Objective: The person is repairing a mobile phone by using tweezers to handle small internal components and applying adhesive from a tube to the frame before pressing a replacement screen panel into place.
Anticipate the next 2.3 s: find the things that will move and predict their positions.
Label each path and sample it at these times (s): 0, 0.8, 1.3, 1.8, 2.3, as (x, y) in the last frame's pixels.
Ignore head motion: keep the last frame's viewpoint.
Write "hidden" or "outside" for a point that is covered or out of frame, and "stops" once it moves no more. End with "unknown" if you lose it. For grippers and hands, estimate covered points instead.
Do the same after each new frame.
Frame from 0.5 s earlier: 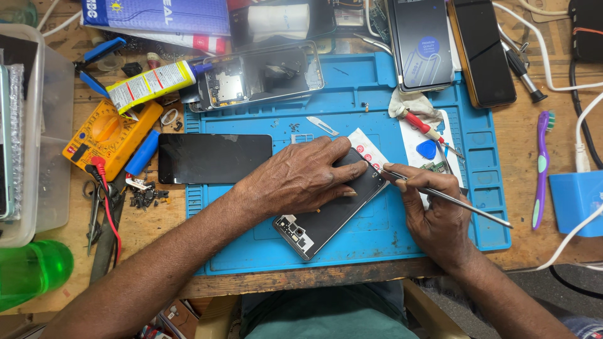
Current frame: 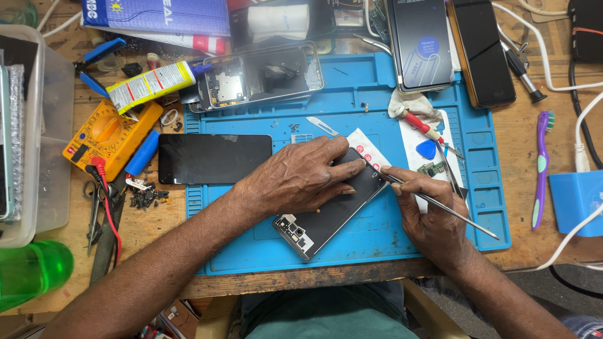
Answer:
long thin metal hand tool: (438, 204) (437, 205) (436, 202) (451, 192) (447, 191)

